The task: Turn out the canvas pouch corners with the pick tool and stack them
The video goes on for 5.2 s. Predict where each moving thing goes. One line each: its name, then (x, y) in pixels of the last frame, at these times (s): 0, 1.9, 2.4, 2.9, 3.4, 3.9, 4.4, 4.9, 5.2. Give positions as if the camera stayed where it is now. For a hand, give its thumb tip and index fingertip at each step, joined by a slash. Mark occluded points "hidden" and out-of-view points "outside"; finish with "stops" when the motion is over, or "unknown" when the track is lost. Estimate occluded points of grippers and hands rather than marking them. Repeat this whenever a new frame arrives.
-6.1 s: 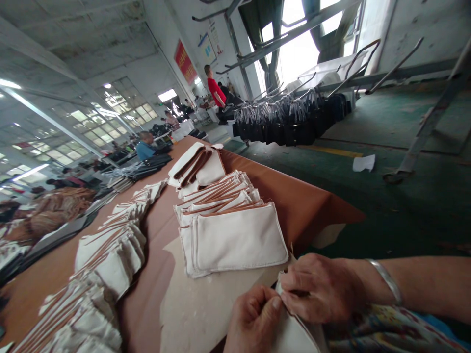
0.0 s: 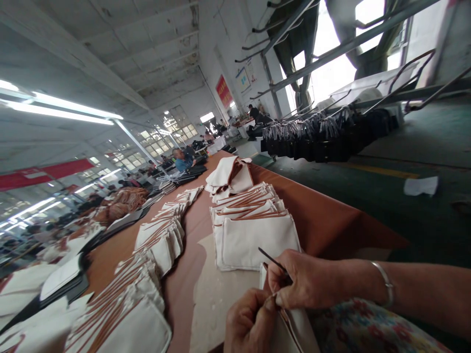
white canvas pouch with brown lining: (288, 324) (290, 339) (318, 336) (271, 346) outside (297, 344) (303, 339) (306, 339) (308, 335)
thin dark pick tool: (273, 261) (292, 278) (275, 259) (282, 245) (279, 284) (283, 271) (286, 269) (282, 268) (282, 262)
left hand: (274, 297)/(275, 318) (271, 332)/outside (285, 328)/(278, 352) outside outside/(283, 323) (280, 314)/(278, 320) (286, 313)/(280, 317) (287, 302)/(284, 314) (287, 302)/(285, 313)
right hand: (282, 307)/(278, 302) (289, 324)/(303, 325) (276, 298)/(267, 279) (279, 286)/(280, 283) (289, 334)/(281, 322) (287, 308)/(291, 310) (291, 305)/(290, 305) (294, 307)/(288, 299) (292, 296)/(286, 294)

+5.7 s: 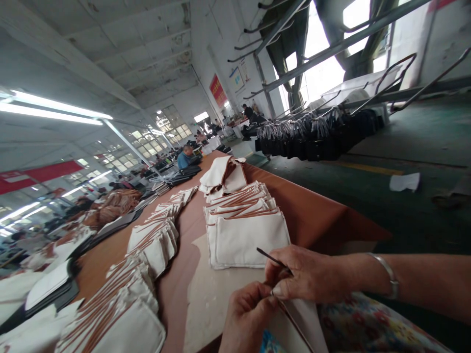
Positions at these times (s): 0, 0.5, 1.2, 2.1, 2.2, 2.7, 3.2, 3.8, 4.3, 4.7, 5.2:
white canvas pouch with brown lining: (294, 327) (297, 330) (299, 326) (296, 328) (296, 328) (300, 329) (301, 327) (297, 339) (299, 329) (300, 336) (302, 331)
thin dark pick tool: (272, 259) (268, 268) (271, 259) (284, 259) (284, 258) (284, 259) (281, 259) (282, 283) (284, 262) (282, 277) (284, 264)
left hand: (279, 297)/(277, 307) (276, 300)/(278, 312) (278, 301)/(281, 312) (276, 312)/(277, 308) (274, 312)/(277, 307) (279, 306)/(280, 314) (275, 311)/(278, 304) (268, 301)/(276, 313) (277, 305)/(274, 310) (279, 297)/(276, 310) (288, 301)/(287, 312)
right hand: (281, 296)/(272, 286) (285, 292)/(279, 293) (288, 294)/(284, 296) (292, 293)/(284, 296) (291, 293)/(284, 296) (294, 293)/(285, 296) (292, 299)/(284, 300) (294, 313)/(290, 312) (291, 305)/(285, 301) (296, 312)/(288, 306) (290, 304)/(287, 302)

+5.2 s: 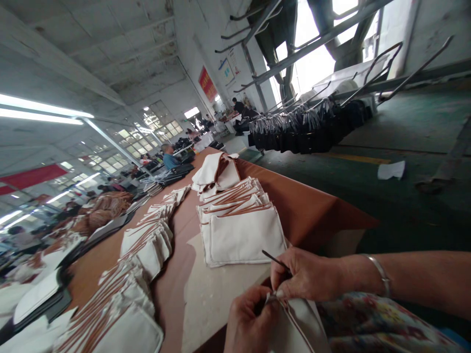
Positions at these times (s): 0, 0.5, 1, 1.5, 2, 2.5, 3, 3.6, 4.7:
white canvas pouch with brown lining: (294, 326) (295, 338) (297, 341) (294, 323) (298, 328) (297, 325) (292, 333) (295, 344) outside
thin dark pick tool: (276, 261) (293, 294) (294, 300) (284, 265) (277, 274) (276, 275) (284, 278) (287, 287) (277, 248)
left hand: (280, 297)/(280, 307) (272, 296)/(277, 323) (288, 310)/(287, 327) (272, 324)/(278, 336) (272, 325)/(276, 336) (276, 320)/(277, 332) (293, 352)/(273, 346) (280, 319)/(283, 328) (274, 352)/outside
right hand: (283, 300)/(279, 299) (293, 311)/(295, 311) (297, 318)/(296, 318) (278, 286)/(288, 305) (291, 327)/(301, 315) (278, 307)/(290, 305) (283, 321)/(294, 313) (283, 321)/(291, 317) (270, 273)/(272, 279)

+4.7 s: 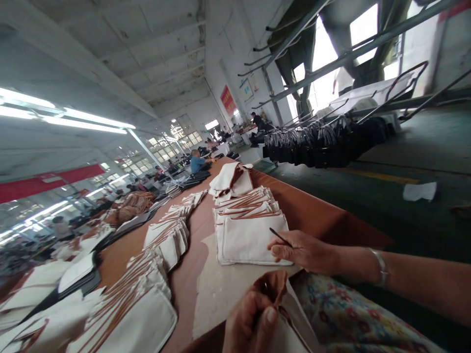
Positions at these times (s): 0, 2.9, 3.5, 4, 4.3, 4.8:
white canvas pouch with brown lining: (287, 316) hidden hidden (256, 279) (260, 285) (265, 288)
thin dark pick tool: (281, 238) hidden hidden (264, 257) stops
right hand: (274, 253)/(276, 264) (256, 223)/(253, 223) unknown

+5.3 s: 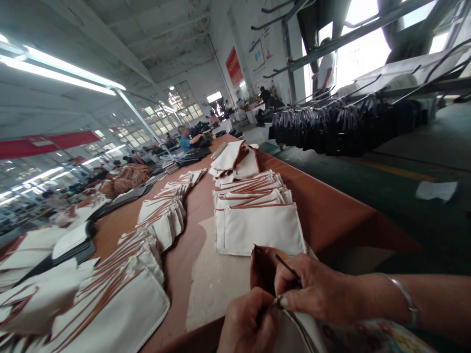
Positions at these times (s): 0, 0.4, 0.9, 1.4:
white canvas pouch with brown lining: (287, 319) (288, 325) (293, 320) (296, 331)
thin dark pick tool: (288, 268) (288, 267) (288, 266) (294, 287)
left hand: (276, 305)/(279, 320) (280, 300)/(278, 327) (284, 319)/(280, 341) (282, 319)/(282, 339)
right hand: (287, 308)/(289, 308) (303, 319)/(294, 327) (285, 288)/(296, 305) (297, 320)/(302, 318)

